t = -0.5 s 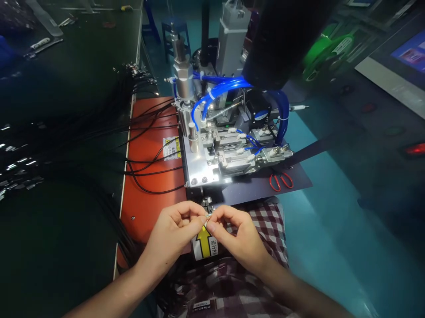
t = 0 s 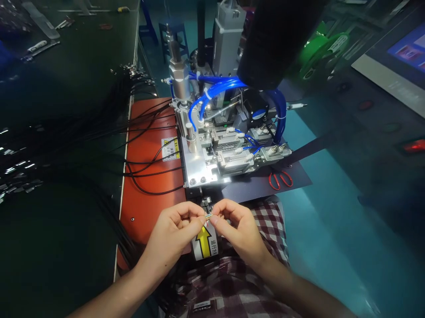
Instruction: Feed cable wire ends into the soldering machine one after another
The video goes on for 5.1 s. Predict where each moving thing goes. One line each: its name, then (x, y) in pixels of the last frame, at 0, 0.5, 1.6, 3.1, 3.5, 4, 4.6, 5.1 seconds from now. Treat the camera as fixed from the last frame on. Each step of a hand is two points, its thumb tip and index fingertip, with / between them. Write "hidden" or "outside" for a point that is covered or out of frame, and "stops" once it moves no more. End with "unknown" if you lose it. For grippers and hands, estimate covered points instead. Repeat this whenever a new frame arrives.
right hand: (211, 217)/(214, 221) (211, 216)/(213, 218) (205, 226)/(208, 234) (210, 219)/(213, 222) (209, 218)/(213, 221) (209, 220)/(210, 217) (211, 214)/(215, 222) (211, 209)/(215, 217)

